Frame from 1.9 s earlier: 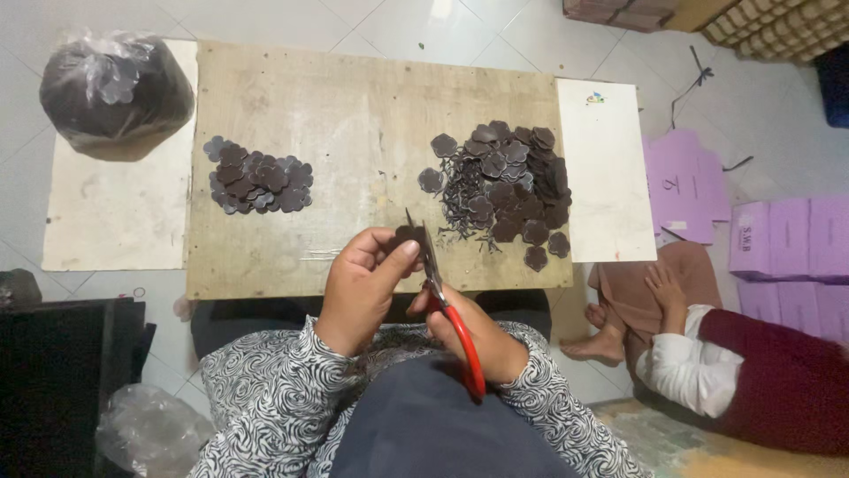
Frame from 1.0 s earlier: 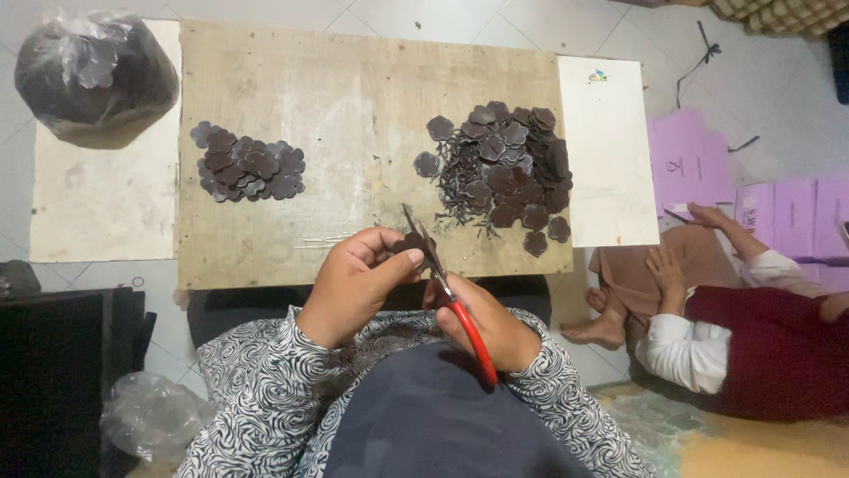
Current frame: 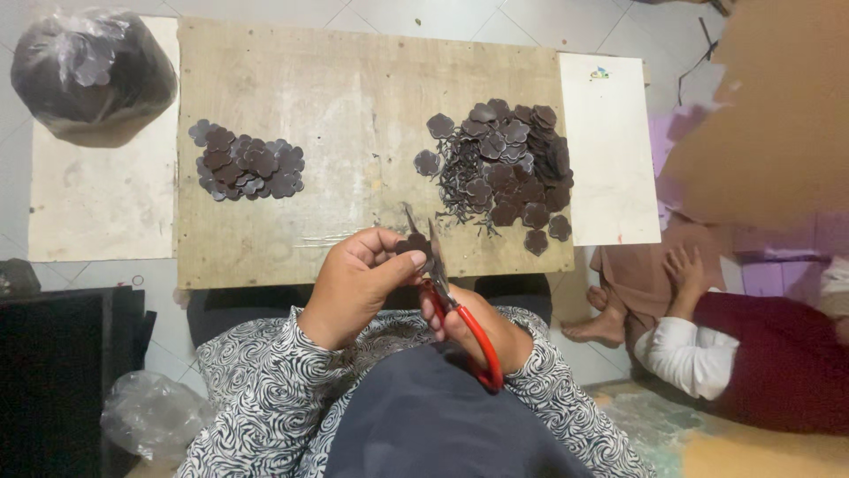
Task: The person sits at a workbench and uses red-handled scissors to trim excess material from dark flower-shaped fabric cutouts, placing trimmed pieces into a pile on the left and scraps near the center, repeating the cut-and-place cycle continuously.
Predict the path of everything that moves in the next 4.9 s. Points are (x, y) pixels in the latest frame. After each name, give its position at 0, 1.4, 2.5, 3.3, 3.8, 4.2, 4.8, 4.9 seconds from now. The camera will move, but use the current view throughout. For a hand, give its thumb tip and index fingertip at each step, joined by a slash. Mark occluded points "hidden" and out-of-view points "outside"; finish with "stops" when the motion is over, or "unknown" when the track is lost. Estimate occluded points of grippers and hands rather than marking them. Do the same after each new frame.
red-handled scissors: (444, 293) (449, 291) (444, 285) (444, 285) (443, 282) (442, 286) (469, 259) (478, 250)
dark flower-shaped cutout: (414, 250) (423, 252) (418, 244) (418, 246) (415, 241) (416, 241) (401, 230) (403, 231)
left hand: (413, 257)/(414, 255) (427, 258)/(423, 263) (421, 251)/(417, 259) (421, 251)/(417, 254) (418, 247)/(416, 249) (415, 249)/(414, 253) (402, 247)/(406, 232) (397, 243)/(408, 234)
right hand: (452, 316)/(425, 316) (443, 303)/(432, 315) (436, 295)/(430, 308) (442, 297)/(429, 308) (441, 290)/(433, 310) (440, 297)/(429, 311) (467, 260)/(452, 281) (477, 253)/(463, 274)

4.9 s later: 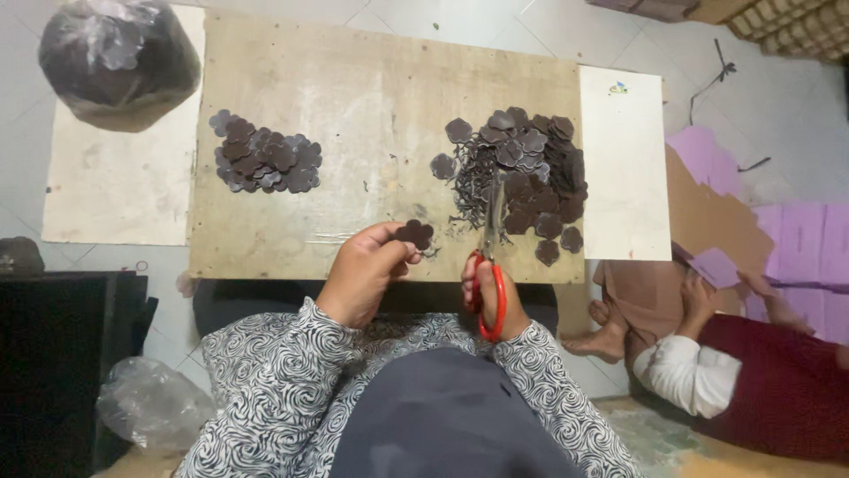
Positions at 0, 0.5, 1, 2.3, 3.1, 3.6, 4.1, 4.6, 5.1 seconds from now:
red-handled scissors: (487, 256) (521, 247) (509, 252) (489, 252) (494, 250) (480, 248) (479, 249) (481, 251) (504, 262)
dark flower-shaped cutout: (415, 234) (286, 159) hidden hidden hidden hidden hidden hidden hidden
dark flower-shaped cutout: (443, 166) (443, 166) (443, 166) (436, 146) (414, 199) (400, 198) (399, 200) (403, 194) (458, 190)
left hand: (409, 245)/(419, 236) (313, 180)/(279, 166) (432, 256)/(382, 190) (434, 148)/(427, 132) (413, 213)/(400, 178) (413, 209)/(397, 178) (405, 210)/(391, 195) (405, 207)/(390, 185) (442, 190)/(441, 184)
right hand: (486, 260)/(470, 280) (545, 249)/(520, 268) (512, 251)/(493, 271) (478, 257)/(468, 275) (484, 255)/(472, 273) (465, 253)/(456, 271) (464, 253)/(456, 272) (470, 253)/(460, 273) (488, 265)/(476, 285)

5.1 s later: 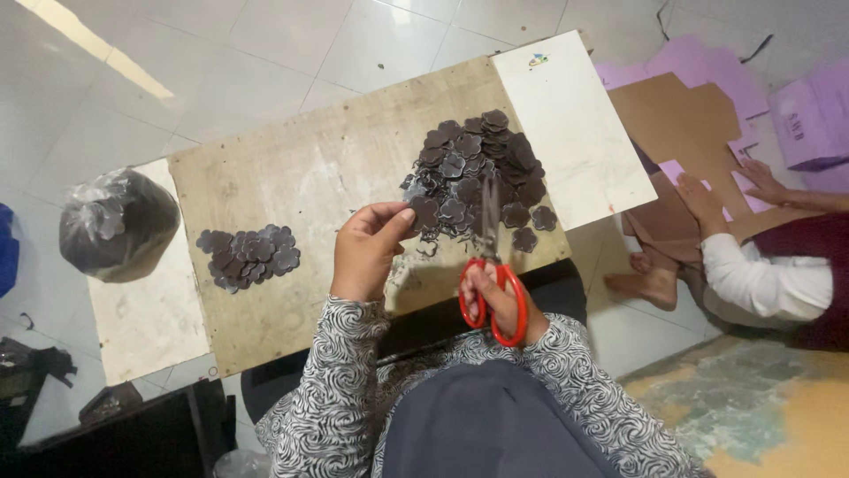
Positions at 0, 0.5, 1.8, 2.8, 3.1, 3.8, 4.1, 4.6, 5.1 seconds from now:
red-handled scissors: (490, 260) (510, 212) (473, 285) (458, 278) (456, 283) (452, 284) (450, 287) (452, 282) (448, 276)
dark flower-shaped cutout: (421, 214) (428, 234) (365, 263) (399, 213) (416, 230) (407, 229) (413, 230) stops
left hand: (405, 220)/(405, 213) (412, 252)/(413, 228) (370, 235)/(377, 257) (386, 229)/(378, 226) (412, 245)/(408, 235) (409, 239)/(397, 246) (417, 240)/(406, 244) (424, 239)/(412, 246) (425, 236)/(412, 245)
right hand: (475, 269)/(474, 290) (444, 245)/(457, 239) (431, 318)/(435, 299) (433, 303)/(433, 285) (428, 304)/(427, 286) (432, 307)/(424, 297) (431, 303)/(418, 302) (442, 291)/(423, 305) (440, 282)/(411, 281)

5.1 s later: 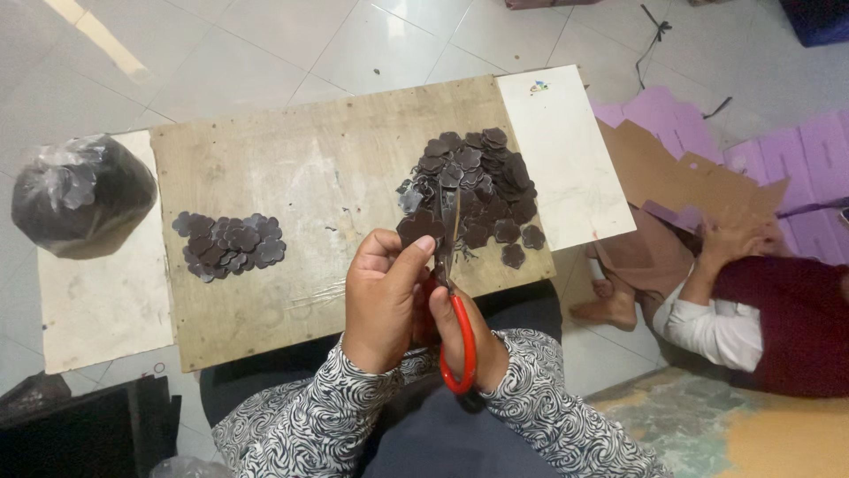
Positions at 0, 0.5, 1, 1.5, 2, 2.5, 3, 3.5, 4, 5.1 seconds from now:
red-handled scissors: (444, 284) (442, 282) (439, 288) (441, 293) (442, 296) (442, 299) (440, 298) stops
dark flower-shaped cutout: (418, 231) (410, 231) (403, 232) (403, 236) (402, 238) (405, 241) (406, 242) (399, 240) stops
left hand: (426, 241)/(411, 249) (412, 244)/(404, 252) (403, 243)/(397, 248) (400, 245)/(393, 252) (410, 248)/(392, 254) (410, 252)/(393, 257) (411, 251)/(396, 260) (400, 248)/(388, 253) (395, 246)/(384, 238) (389, 247)/(376, 239)
right hand: (438, 289)/(403, 286) (440, 293)/(422, 316) (439, 296)/(426, 320) (439, 305)/(435, 325) (442, 307)/(430, 326) (439, 312)/(425, 323) (438, 307)/(424, 326) (436, 309)/(430, 329) stops

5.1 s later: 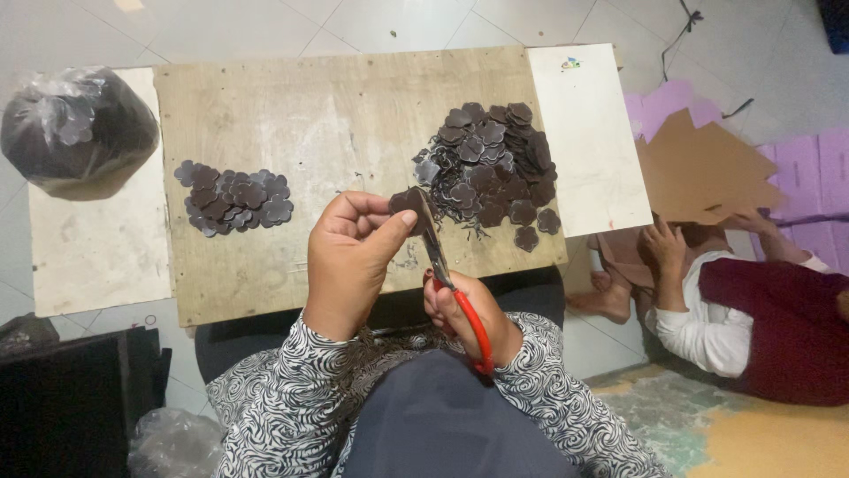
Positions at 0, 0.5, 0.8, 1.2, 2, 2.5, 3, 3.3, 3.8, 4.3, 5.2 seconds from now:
dark flower-shaped cutout: (410, 208) (409, 209) (418, 215) (415, 216) (420, 219) (424, 229) (424, 229) (426, 228) (427, 235) stops
left hand: (404, 219)/(391, 209) (405, 216)/(392, 206) (414, 225)/(401, 219) (413, 223)/(401, 218) (417, 227)/(405, 224) (423, 236)/(419, 234) (424, 238)/(425, 232) (424, 236)/(427, 233) (423, 234)/(428, 235) (428, 242)/(431, 243) (424, 238)/(430, 235)
right hand: (445, 292)/(439, 311) (443, 290)/(438, 312) (444, 292)/(432, 308) (443, 291)/(434, 307) (441, 287)/(434, 306) (446, 294)/(425, 308) (450, 293)/(426, 305) (454, 295)/(422, 300) (455, 297)/(421, 300) (455, 291)/(434, 305) (447, 285)/(437, 301)

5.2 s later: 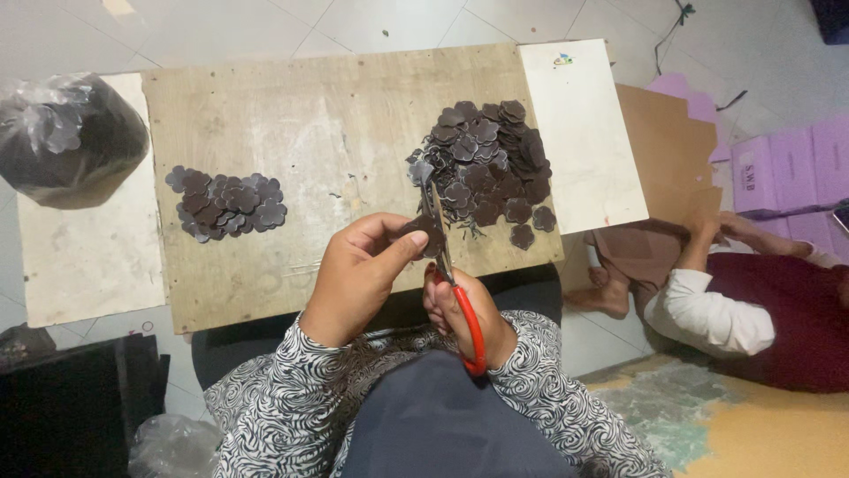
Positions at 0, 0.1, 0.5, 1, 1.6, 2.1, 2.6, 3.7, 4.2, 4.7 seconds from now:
red-handled scissors: (447, 275) (448, 275) (443, 276) (443, 275) (434, 285) (435, 285) (447, 276) (442, 280) stops
dark flower-shaped cutout: (421, 236) (418, 235) (411, 234) (406, 237) (395, 247) (395, 247) (410, 226) (401, 230) (409, 220) (402, 225)
left hand: (419, 239)/(425, 235) (416, 238)/(423, 231) (408, 230)/(414, 231) (404, 232)/(408, 230) (397, 233)/(400, 237) (397, 231)/(400, 239) (413, 236)/(417, 236) (402, 234)/(403, 240) (411, 234)/(417, 236) (406, 239)/(407, 246)
right hand: (443, 285)/(434, 302) (444, 285)/(433, 301) (435, 284)/(428, 302) (440, 286)/(427, 301) (431, 301)/(420, 309) (432, 299)/(425, 314) (445, 285)/(435, 304) (439, 293)/(436, 309) (445, 287)/(437, 306) (441, 296)/(433, 309)

